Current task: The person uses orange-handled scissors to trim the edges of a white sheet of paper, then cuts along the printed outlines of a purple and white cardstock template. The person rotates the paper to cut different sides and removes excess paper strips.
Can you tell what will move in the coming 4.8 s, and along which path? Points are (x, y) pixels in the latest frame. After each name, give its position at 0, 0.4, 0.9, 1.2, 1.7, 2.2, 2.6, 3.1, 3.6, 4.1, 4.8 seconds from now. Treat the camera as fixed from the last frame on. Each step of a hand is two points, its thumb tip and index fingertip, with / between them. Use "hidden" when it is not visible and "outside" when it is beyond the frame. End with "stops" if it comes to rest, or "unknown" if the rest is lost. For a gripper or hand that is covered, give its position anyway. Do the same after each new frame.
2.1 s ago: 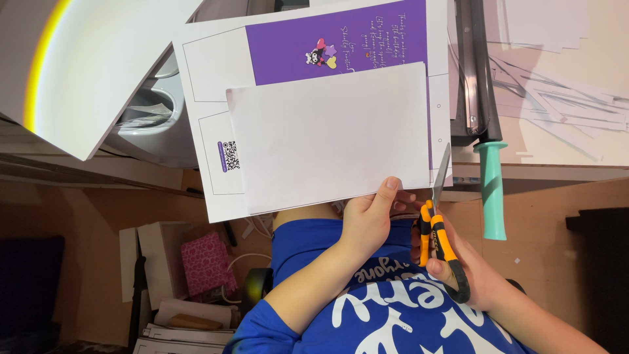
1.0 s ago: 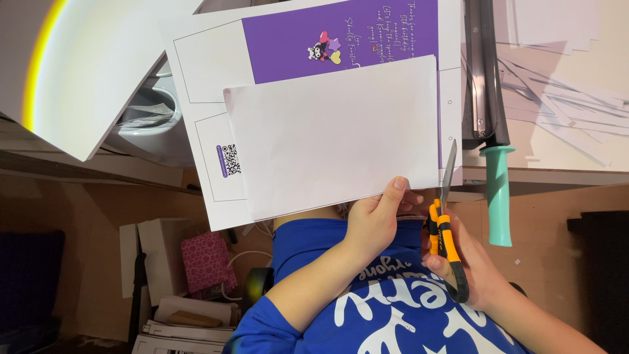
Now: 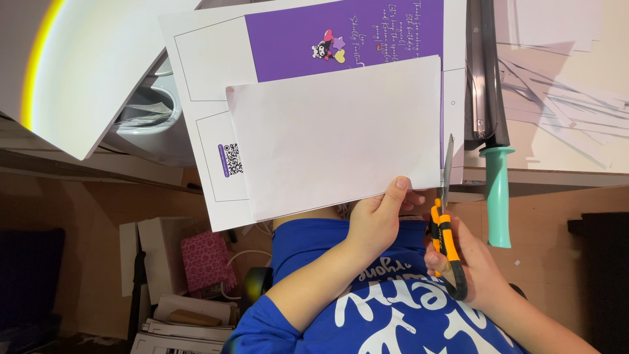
orange and black scissors: (442, 220) (442, 220) (443, 220) (441, 220) (435, 240) (412, 244) (406, 242) (405, 241) stops
purple and white template with white sheet on top: (321, 109) (322, 110) (324, 109) (325, 105) (389, 76) (398, 100) stops
left hand: (403, 179)/(420, 196) (404, 179)/(421, 196) (405, 180)/(420, 195) (403, 177)/(419, 195) (374, 162)/(369, 171) (366, 162)/(370, 160) (366, 160)/(371, 151) stops
right hand: (426, 246)/(429, 229) (425, 249)/(429, 228) (424, 249)/(428, 222) (428, 255)/(425, 219) (450, 279)/(414, 230) (425, 279)/(394, 234) (414, 276)/(388, 230) (415, 277)/(386, 231) (412, 277)/(387, 229) (410, 275)/(388, 236) (410, 262)/(390, 242)

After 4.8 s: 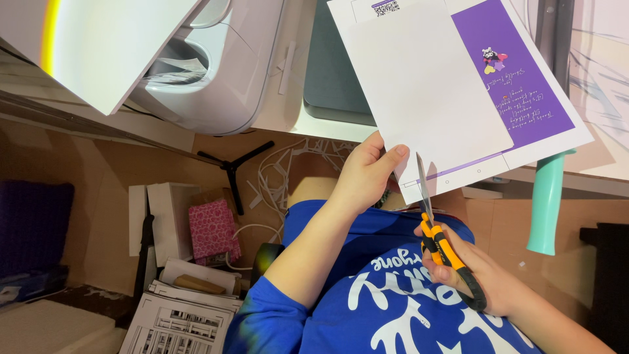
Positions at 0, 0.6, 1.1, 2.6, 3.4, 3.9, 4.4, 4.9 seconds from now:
orange and black scissors: (433, 231) (431, 227) (431, 226) (470, 202) (510, 220) (474, 229) (467, 212) (475, 210)
purple and white template with white sheet on top: (450, 83) (447, 80) (448, 80) (430, 63) (432, 63) (392, 38) (395, 100) (386, 108)
left hand: (401, 146)/(410, 138) (399, 144)/(407, 140) (399, 145)/(407, 141) (406, 174)/(391, 145) (396, 146)/(390, 122) (375, 139)/(359, 111) (441, 180)/(438, 154) (448, 187)/(443, 163)
right hand: (437, 257)/(414, 234) (430, 262)/(414, 233) (429, 261)/(415, 235) (513, 213)/(431, 210) (509, 256)/(473, 211) (470, 268)/(446, 221) (445, 240)/(447, 244) (451, 234)/(456, 196)

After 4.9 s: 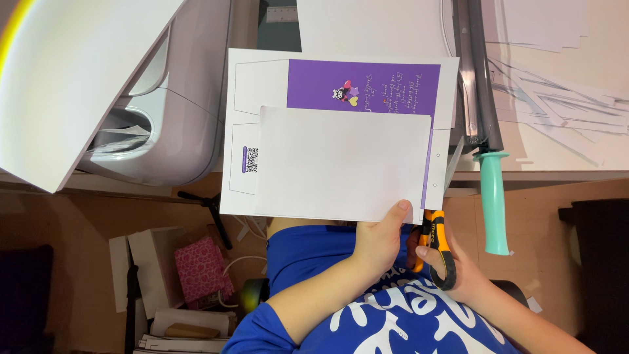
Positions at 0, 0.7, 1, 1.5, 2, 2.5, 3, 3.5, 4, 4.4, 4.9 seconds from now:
orange and black scissors: (437, 218) (439, 218) (439, 219) (440, 222) (439, 229) (416, 239) (414, 237) (417, 236) (420, 234) stops
purple and white template with white sheet on top: (336, 136) (336, 139) (337, 139) (339, 138) (360, 104) (367, 105) (366, 105) (369, 104) stops
left hand: (405, 203)/(398, 179) (406, 204)/(402, 185) (406, 205)/(404, 187) (408, 206)/(406, 188) (355, 187)/(344, 162) (326, 179)/(321, 153) (325, 183)/(320, 157) stops
right hand: (418, 245)/(419, 207) (419, 245)/(422, 220) (419, 245)/(423, 231) (421, 241)/(424, 221) (438, 260)/(411, 231) (419, 276)/(395, 238) (415, 275)/(391, 236) (411, 275)/(395, 242) (410, 270)/(401, 243) stops

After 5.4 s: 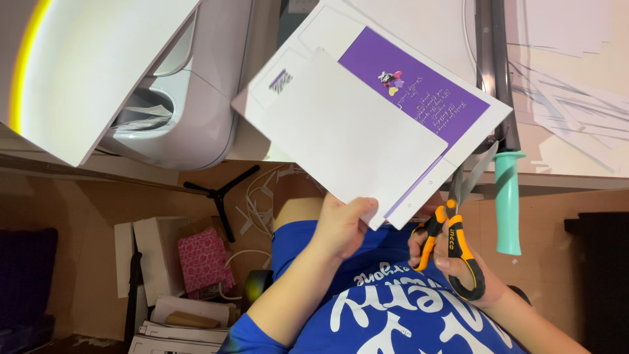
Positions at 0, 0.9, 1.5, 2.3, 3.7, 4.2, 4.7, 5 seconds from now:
orange and black scissors: (451, 218) (452, 215) (455, 208) (457, 243) (467, 227) (466, 225) (466, 225) (462, 231)
purple and white template with white sheet on top: (371, 113) (361, 138) (367, 138) (356, 151) (351, 155) stops
left hand: (375, 202)/(373, 173) (400, 218)/(398, 198) (402, 214)/(401, 189) (363, 212)/(354, 235) (357, 215)/(353, 243) (356, 216)/(360, 242) (356, 215)/(355, 245) (355, 217)/(356, 246)
right hand: (434, 258)/(418, 235) (421, 235)/(423, 201) (425, 235)/(420, 200) (425, 248)/(426, 224) (441, 252)/(442, 211) (434, 248)/(440, 215) (437, 249)/(444, 211) (436, 248)/(446, 211)

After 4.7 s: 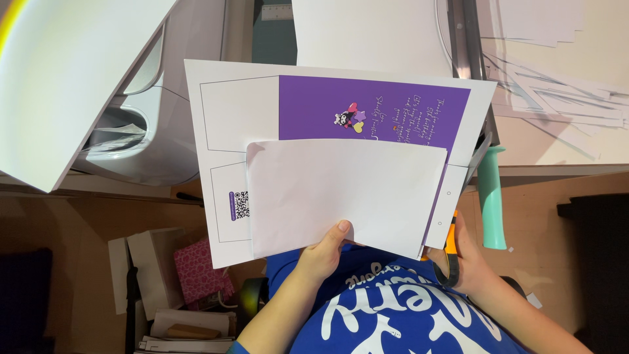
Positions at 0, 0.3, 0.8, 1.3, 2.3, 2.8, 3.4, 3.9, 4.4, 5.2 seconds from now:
orange and black scissors: (454, 221) (451, 227) (449, 247) (445, 262) (478, 213) (471, 214) (459, 216) (424, 237) stops
purple and white template with white sheet on top: (335, 161) (335, 164) (342, 160) (337, 167) (355, 158) (345, 120) (345, 116) (329, 99) (325, 101) (324, 101)
left hand: (344, 219)/(345, 249) (344, 221)/(346, 250) (345, 230)/(350, 227) (355, 237)/(363, 238) (319, 208)/(321, 177) (243, 177)/(284, 158) (347, 189)/(352, 188) (337, 178)/(358, 186) (336, 183)/(364, 193) (337, 185)/(364, 194)
right hand: (427, 247)/(432, 208) (426, 246)/(434, 208) (424, 246)/(436, 204) (428, 241)/(439, 199) (442, 240)/(457, 235) (443, 244)/(445, 207) (436, 244)/(434, 214) (416, 276)/(402, 230) (412, 272)/(402, 230) (414, 273)/(403, 225)

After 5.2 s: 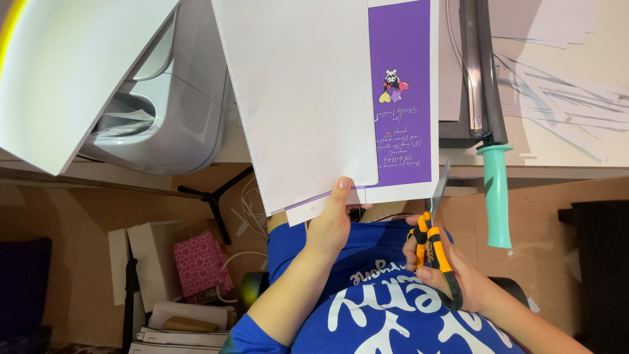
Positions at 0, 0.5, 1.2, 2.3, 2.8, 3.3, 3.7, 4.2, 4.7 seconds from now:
purple and white template with white sheet on top: (334, 94) (334, 96) (335, 97) (335, 97) (336, 97) (333, 97) (330, 92) (317, 83) (338, 94)
left hand: (344, 178)/(371, 189) (345, 180)/(371, 199) (346, 181)/(371, 190) (345, 179)/(371, 196) (346, 180)/(372, 194) (345, 180)/(372, 200) (333, 166)/(354, 196) (314, 158)/(330, 193) (333, 170)/(343, 206)
right hand: (418, 269)/(407, 222) (416, 270)/(405, 222) (416, 266)/(407, 225) (411, 261)/(411, 233) (411, 256)/(412, 233) (411, 252)/(410, 233) (438, 269)/(405, 240) (466, 277)/(414, 257) (431, 265)/(405, 234)

